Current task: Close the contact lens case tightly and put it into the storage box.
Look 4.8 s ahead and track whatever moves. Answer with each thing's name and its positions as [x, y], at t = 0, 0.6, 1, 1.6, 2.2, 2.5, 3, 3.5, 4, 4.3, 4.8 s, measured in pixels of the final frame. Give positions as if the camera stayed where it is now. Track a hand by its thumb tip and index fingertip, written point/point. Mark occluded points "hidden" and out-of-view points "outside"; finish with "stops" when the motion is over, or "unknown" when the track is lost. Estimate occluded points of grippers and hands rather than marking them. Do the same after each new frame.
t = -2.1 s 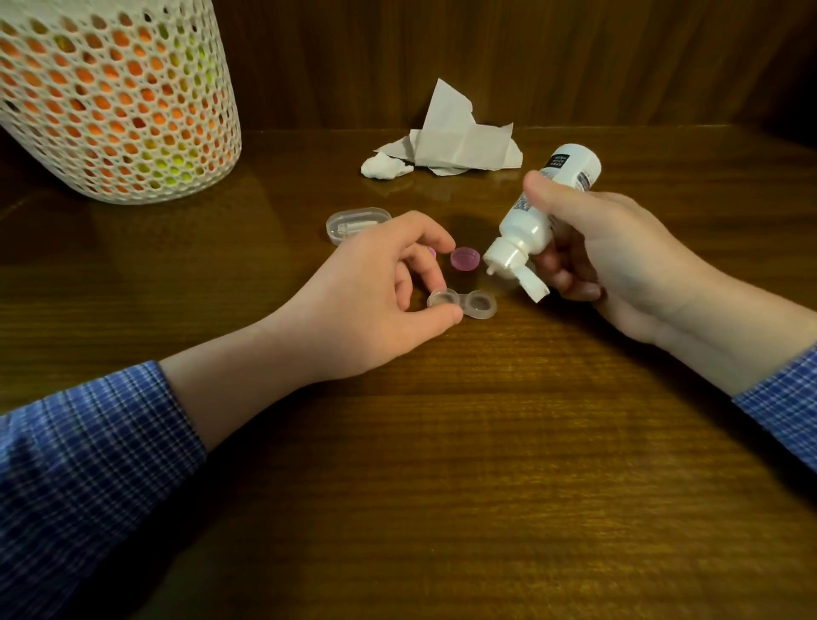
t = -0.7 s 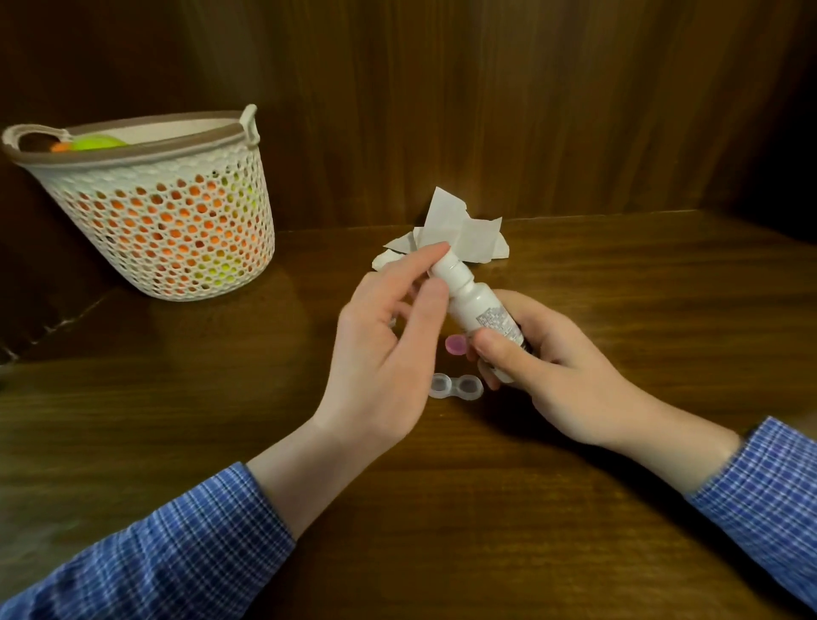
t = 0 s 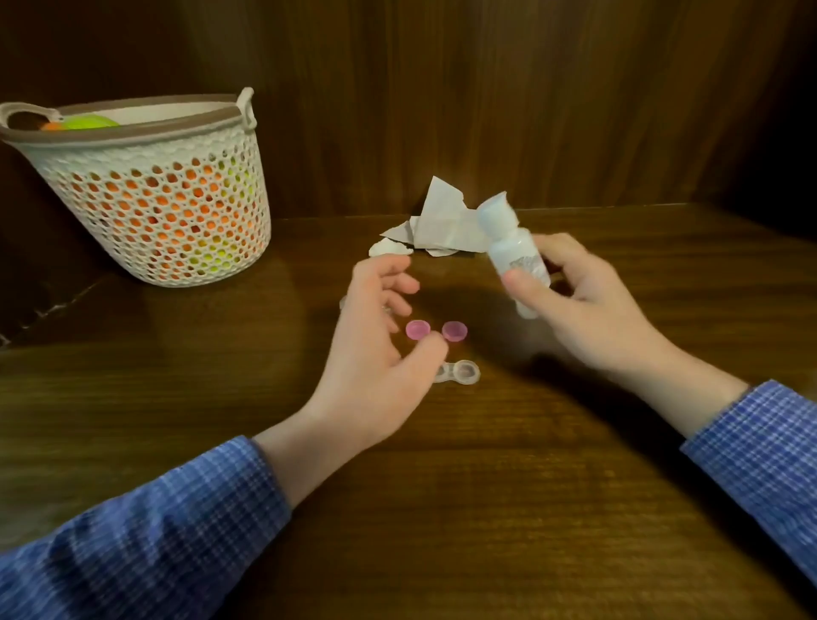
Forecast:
white care solution bottle: [514, 253] [572, 261] [604, 251] [599, 255] stops
two-well contact lens case: [453, 372] [453, 372] [454, 371] [437, 372] [424, 370] stops
pink lens case cap: [454, 331] [454, 331] [454, 331] [454, 331] [460, 332] [474, 333] [444, 349] [438, 365] stops
left hand: [437, 335]/[411, 257] [449, 381]/[433, 281] [451, 379]/[437, 283] [441, 379]/[424, 287] [427, 378]/[417, 293] [428, 378]/[419, 296] [426, 379]/[420, 304] [428, 377]/[421, 309] [426, 378]/[423, 313] [427, 379]/[423, 319] [426, 377]/[423, 321]
right hand: [504, 268]/[500, 244] [547, 289]/[579, 246] [578, 284]/[620, 242] [462, 346]/[466, 302] [448, 335]/[432, 297] [465, 343]/[451, 329] [443, 363]/[443, 349] [439, 376]/[439, 369] [438, 381]/[436, 373] [439, 377]/[437, 371] [431, 383]/[436, 371]

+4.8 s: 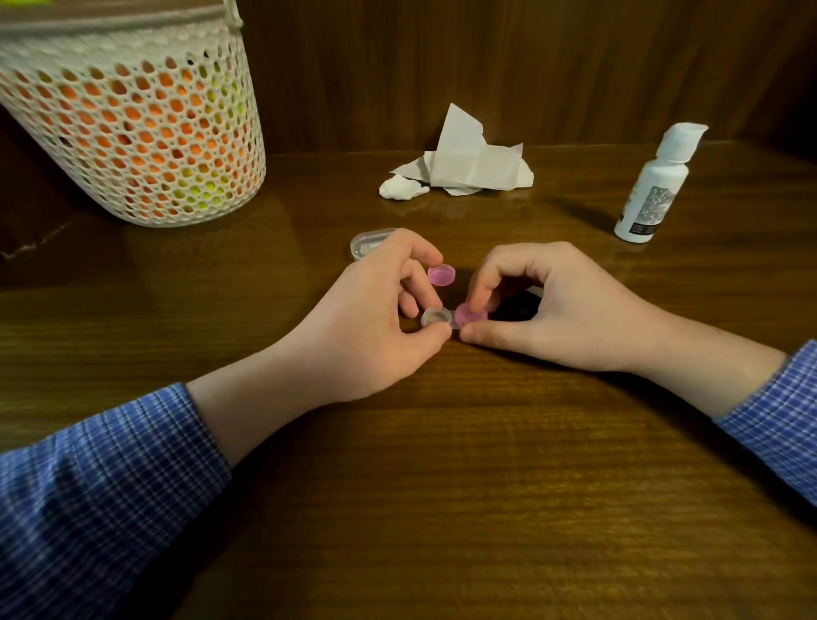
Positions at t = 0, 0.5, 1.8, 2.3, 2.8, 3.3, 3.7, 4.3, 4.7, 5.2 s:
left hand: [453, 326]/[451, 262] [456, 326]/[452, 259] [455, 327]/[452, 259] [456, 328]/[452, 257] [455, 329]/[452, 261] [456, 329]/[453, 261] [454, 328]/[452, 263] [452, 329]/[452, 273] [454, 332]/[456, 261] [421, 336]/[450, 259]
right hand: [462, 332]/[467, 318] [463, 333]/[480, 330] [462, 334]/[471, 328] [467, 330]/[470, 328] [468, 329]/[469, 328] [470, 330]/[467, 327] [467, 332]/[466, 329] [453, 333]/[460, 335] [459, 328]/[462, 326] [478, 318]/[486, 287]

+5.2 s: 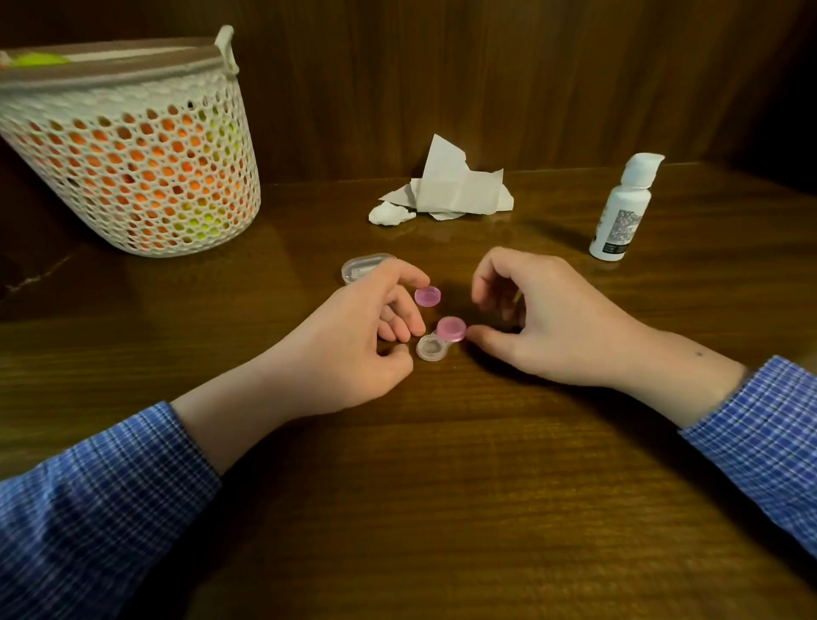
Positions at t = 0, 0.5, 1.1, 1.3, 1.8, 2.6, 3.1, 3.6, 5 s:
pink lens case cap: [451, 329] [428, 329] [421, 342] stops
pink lens case cap: [428, 297] [428, 297] [428, 297] [428, 297] [439, 296] [447, 326] [444, 339] stops
left hand: [409, 355]/[433, 282] [439, 346]/[435, 282] [439, 351]/[443, 292] [433, 351]/[438, 294] [429, 353]/[432, 311] [427, 356]/[435, 340] stops
right hand: [461, 337]/[468, 307] [442, 368]/[430, 294] [447, 340]/[437, 282] [464, 287]/[455, 253] [426, 301]/[405, 272] [449, 340]/[454, 327] [446, 352]/[444, 340] stops

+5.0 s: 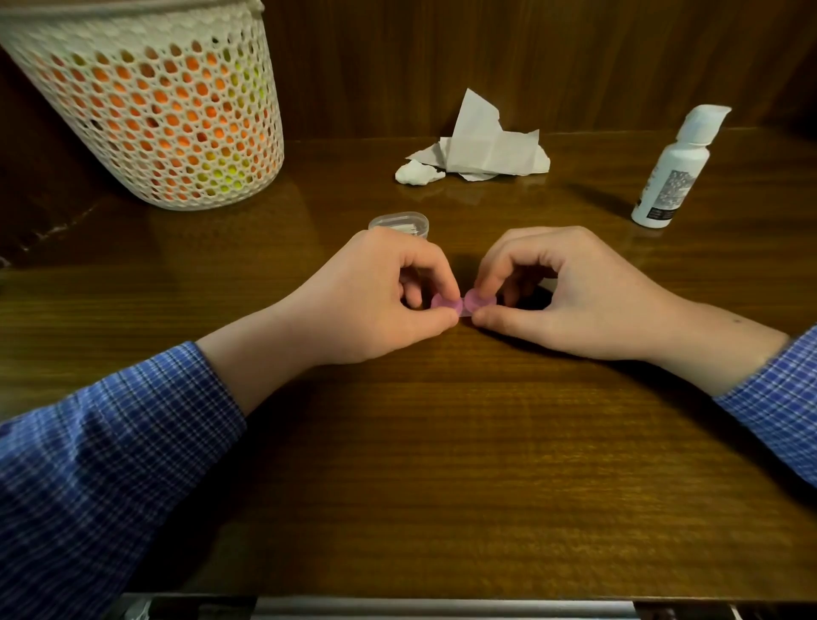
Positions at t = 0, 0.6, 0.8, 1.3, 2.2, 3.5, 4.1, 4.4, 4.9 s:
right hand: [475, 315]/[475, 302] [481, 315]/[475, 307] [478, 318]/[472, 303] [476, 315]/[466, 302] [459, 324]/[466, 278] [473, 321]/[454, 265] [454, 320]/[453, 274] [455, 315]/[443, 299] [450, 311]/[444, 300]

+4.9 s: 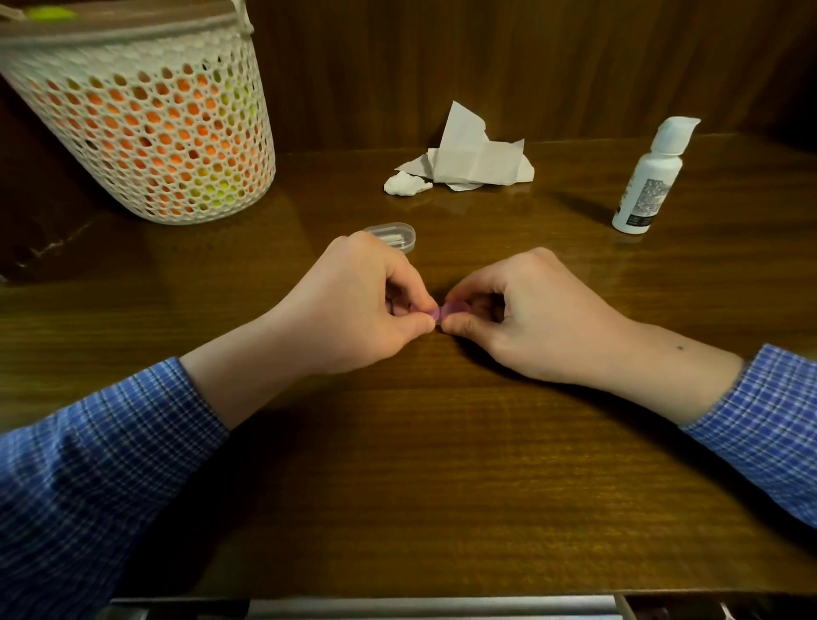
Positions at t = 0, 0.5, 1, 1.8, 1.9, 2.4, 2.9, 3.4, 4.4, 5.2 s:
two-well contact lens case: [440, 316] [437, 323] [437, 323] [437, 323] [437, 323] [437, 323] [437, 323] [436, 276] [418, 287] [418, 287]
pink lens case cap: [429, 311] [421, 322] [421, 322] [421, 322] [421, 322] [421, 322] [421, 322] [420, 271] [404, 284] [404, 284]
pink lens case cap: [454, 309] [452, 316] [452, 316] [452, 316] [452, 316] [452, 316] [452, 316] [452, 275] [430, 284] [430, 284]
clear plastic storage box: [391, 236] [391, 236] [380, 240] [387, 249] [386, 248] [386, 258] [392, 261] [401, 274] [412, 278] [416, 278]
left hand: [436, 318]/[444, 312] [414, 260]/[418, 256] [382, 260]/[373, 202] [387, 265]/[371, 213] [386, 266]/[370, 212] [381, 277]/[367, 193] [389, 285]/[378, 226] [399, 303]/[392, 219] [408, 302]/[406, 255] [414, 276]/[426, 273]
right hand: [435, 319]/[431, 308] [454, 287]/[438, 264] [385, 250]/[370, 231] [383, 254]/[373, 246] [381, 256]/[374, 248] [392, 244]/[386, 237] [449, 283]/[450, 264] [454, 278]/[437, 265] [455, 249]/[448, 231] [439, 283]/[426, 282]

